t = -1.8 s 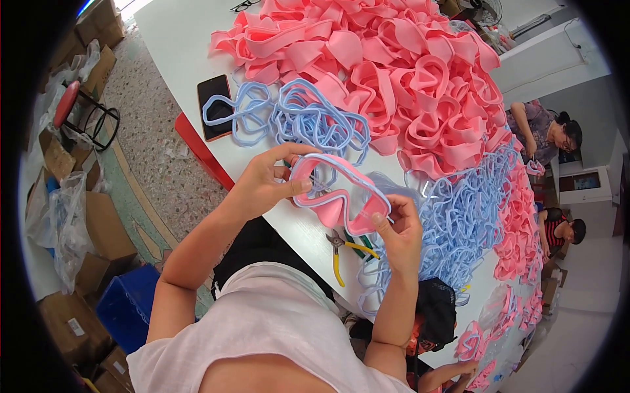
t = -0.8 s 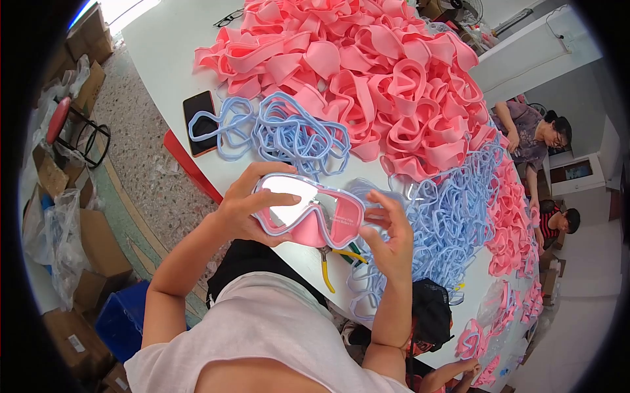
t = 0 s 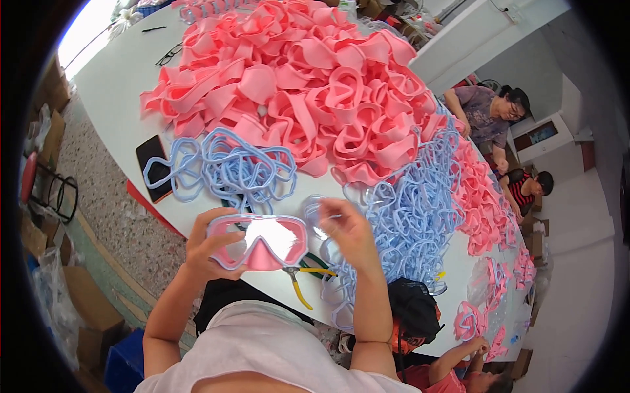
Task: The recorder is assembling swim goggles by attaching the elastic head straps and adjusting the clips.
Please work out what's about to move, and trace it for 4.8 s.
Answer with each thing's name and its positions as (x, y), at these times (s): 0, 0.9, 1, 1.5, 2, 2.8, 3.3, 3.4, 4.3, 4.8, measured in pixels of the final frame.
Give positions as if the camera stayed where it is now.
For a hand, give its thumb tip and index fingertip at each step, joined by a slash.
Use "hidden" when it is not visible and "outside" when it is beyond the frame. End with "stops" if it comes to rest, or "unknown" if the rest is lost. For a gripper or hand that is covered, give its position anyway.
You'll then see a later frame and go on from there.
pink swim goggles with clear lens: (258, 241) (239, 235) (238, 236) (264, 250) (263, 256) (263, 249) (265, 251) (266, 253) (220, 233) (207, 234)
light blue goggle frame: hidden hidden (413, 196) (284, 235) (258, 256) (269, 259) (268, 261) (267, 263) (220, 234) (206, 233)
green-handled pliers: (312, 263) (312, 263) (312, 263) (312, 263) (312, 263) (312, 263) (312, 263) (312, 263) (293, 248) (300, 245)
left hand: (250, 264)/(242, 235) (231, 258)/(216, 225) (231, 258)/(216, 226) (257, 269)/(232, 232) (262, 282)/(243, 258) (263, 285)/(263, 256) (260, 272)/(259, 253) (258, 273)/(258, 255) (206, 247)/(200, 230) (192, 247)/(187, 232)
right hand: (324, 221)/(327, 203) (394, 201)/(401, 201) (403, 199)/(410, 199) (323, 229)/(316, 219) (283, 251)/(273, 235) (287, 266)/(284, 247) (283, 268)/(280, 251) (282, 269)/(280, 252) (304, 262)/(307, 248) (307, 261)/(314, 252)

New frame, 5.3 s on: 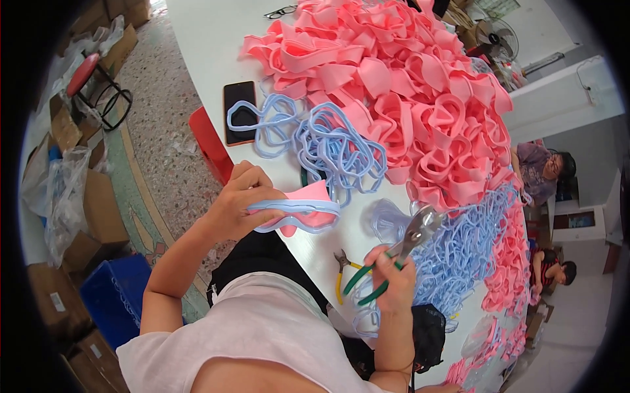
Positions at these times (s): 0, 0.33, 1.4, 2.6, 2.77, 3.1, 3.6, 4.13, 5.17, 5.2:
pink swim goggles with clear lens: (297, 209) (293, 209) (275, 204) (272, 223) (274, 225) (277, 224) (276, 223) (284, 224) (288, 191) (288, 191)
light blue goggle frame: (296, 209) (292, 209) (275, 204) (274, 228) (275, 229) (277, 227) (276, 219) (284, 219) (287, 190) (287, 190)
green-handled pliers: (399, 252) (346, 285) (341, 250) (343, 231) (345, 231) (348, 229) (366, 233) (374, 222) (372, 217) (372, 216)
left hand: (277, 213)/(282, 197) (276, 215)/(282, 197) (257, 211)/(260, 195) (262, 238)/(268, 221) (265, 238)/(271, 222) (267, 235)/(274, 220) (264, 224)/(271, 209) (273, 224)/(278, 210) (278, 171)/(277, 166) (278, 171)/(277, 165)
right hand: (378, 256)/(379, 254) (345, 314)/(345, 303) (327, 276)/(316, 253) (364, 229)/(363, 217) (365, 227)/(363, 215) (366, 221)/(364, 212) (384, 234)/(382, 221) (389, 215)/(392, 212) (394, 240)/(379, 221) (395, 240)/(381, 219)

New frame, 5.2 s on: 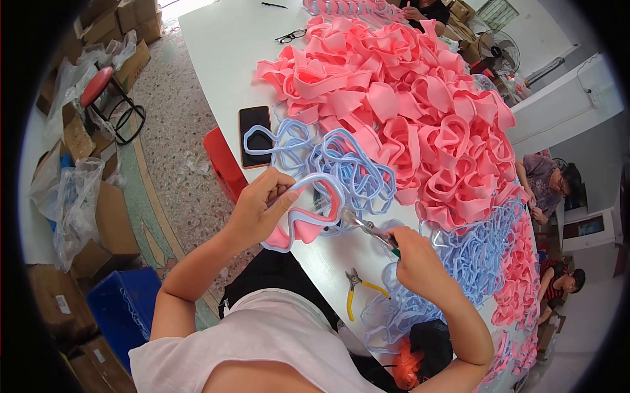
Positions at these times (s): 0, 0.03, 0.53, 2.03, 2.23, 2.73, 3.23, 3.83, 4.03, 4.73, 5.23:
pink swim goggles with clear lens: (303, 212) (303, 213) (303, 213) (305, 171) (303, 171) (308, 174) (312, 178) (344, 205) (350, 205) (332, 189) (342, 193)
light blue goggle frame: (302, 211) (302, 212) (301, 212) (302, 171) (299, 171) (306, 175) (309, 179) (340, 204) (346, 206) (330, 189) (339, 196)
green-handled pliers: (382, 236) (382, 235) (383, 237) (362, 239) (363, 238) (373, 235) (388, 231) (402, 211) (401, 203) (419, 207) (397, 233)
left hand: (294, 194)/(293, 189) (295, 194)/(293, 188) (295, 201)/(291, 192) (276, 166)/(276, 161) (278, 169)/(275, 162) (284, 172)/(277, 172) (283, 178)/(277, 174) (320, 188)/(315, 186) (327, 198)/(320, 195) (307, 176)/(305, 175) (317, 192)/(307, 188)
right hand: (403, 258)/(388, 240) (404, 257)/(390, 237) (404, 253)/(396, 238) (378, 257)/(375, 239) (379, 256)/(377, 240) (391, 251)/(387, 235) (404, 240)/(407, 221) (357, 232)/(388, 227) (363, 218)/(390, 221) (389, 220)/(400, 214) (401, 231)/(409, 225)

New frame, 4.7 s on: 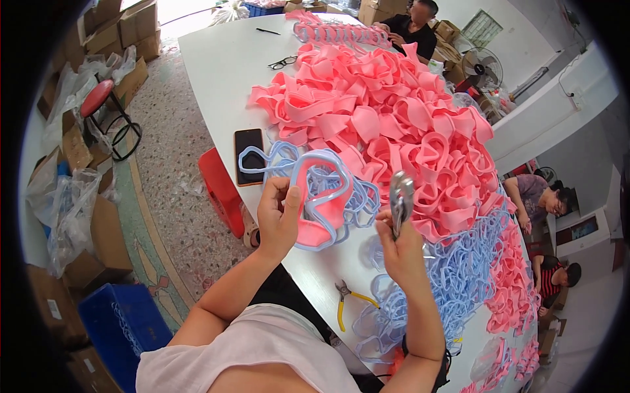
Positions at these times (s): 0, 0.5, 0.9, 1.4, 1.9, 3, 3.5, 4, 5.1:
light blue goggle frame: (318, 199) (326, 205) (328, 206) (328, 207) (313, 198) (316, 201) (307, 200) (314, 199) (322, 203)
green-handled pliers: (400, 214) (381, 239) (380, 234) (382, 235) (380, 233) (387, 237) (386, 241) (390, 231) (376, 228)
left hand: (297, 188)/(296, 188) (306, 201)/(297, 198) (312, 202)/(302, 199) (310, 208)/(298, 200) (291, 184)/(293, 184) (309, 209)/(297, 189) (305, 217)/(289, 195) (309, 211)/(290, 188) (318, 214)/(298, 195)
right hand: (372, 228)/(383, 222) (384, 237)/(392, 231) (384, 229)/(390, 230) (388, 231)/(393, 232) (384, 236)/(389, 230) (392, 240)/(400, 225) (393, 237)/(406, 226) (396, 229)/(406, 220) (387, 235)/(389, 229)

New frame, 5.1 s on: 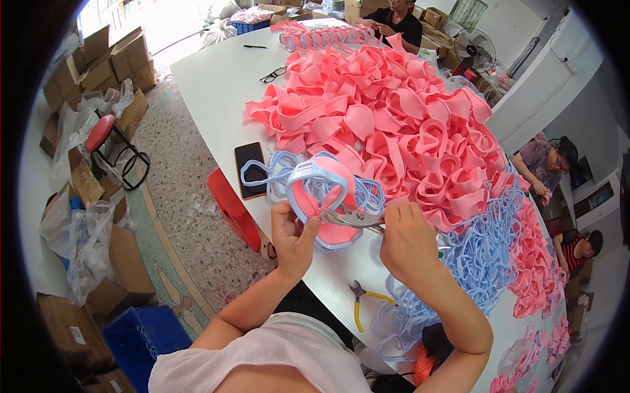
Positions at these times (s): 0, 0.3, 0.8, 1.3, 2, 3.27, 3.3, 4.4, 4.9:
pink swim goggles with clear lens: (324, 201) (330, 198) (313, 195) (322, 198) (302, 189) (293, 171) (290, 170) (302, 190) (310, 192)
light blue goggle frame: (320, 205) (326, 202) (309, 202) (318, 203) (300, 194) (294, 176) (290, 175) (300, 196) (302, 202)
green-handled pliers: (379, 224) (383, 218) (398, 224) (398, 223) (400, 218) (358, 225) (359, 226) (415, 212) (388, 226)
left hand: (317, 217)/(296, 200) (324, 213)/(306, 198) (316, 215)/(296, 191) (320, 220)/(302, 201) (298, 199)/(278, 186) (297, 190)/(268, 175) (294, 188)/(267, 173) (303, 213)/(280, 180) (316, 227)/(299, 191)
right hand: (391, 230)/(392, 223) (393, 224)/(394, 218) (411, 217)/(418, 205) (411, 214)/(418, 212) (414, 223)/(416, 219) (363, 241)/(361, 234) (367, 242)/(365, 233) (419, 214)/(420, 200) (399, 223)/(407, 202)

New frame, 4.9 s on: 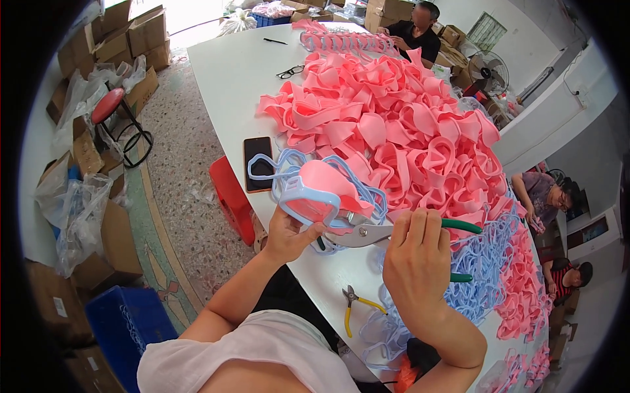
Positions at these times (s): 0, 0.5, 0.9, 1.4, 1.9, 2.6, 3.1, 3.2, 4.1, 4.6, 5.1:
pink swim goggles with clear lens: (320, 194) (321, 198) (327, 200) (327, 199) (328, 198) (327, 207) (283, 187) (292, 193) (322, 219) (324, 227) (344, 202)
light blue goggle frame: (311, 202) (312, 207) (323, 204) (324, 201) (324, 204) (324, 209) (280, 188) (289, 194) (320, 220) (324, 226) (342, 202)
green-handled pliers: (394, 236) (392, 234) (399, 220) (401, 222) (407, 233) (388, 235) (359, 270) (341, 279) (331, 267) stops
left hand: (322, 228)/(308, 190) (318, 228)/(313, 198) (323, 220)/(312, 187) (320, 208)/(314, 180) (323, 218)/(315, 188) (317, 218)/(311, 197) (267, 182)/(269, 182) (277, 191)/(275, 189) (309, 213)/(302, 202) (316, 213)/(317, 201) (345, 233)/(346, 218)
right hand: (404, 233)/(414, 214) (403, 229)/(412, 218) (408, 219)/(415, 213) (416, 234)/(418, 223) (421, 226)/(427, 220) (397, 229)/(401, 227) (368, 272)/(368, 265) (350, 279)/(351, 271) (335, 234)/(332, 220) (365, 228)/(367, 205) (373, 231)/(378, 215)

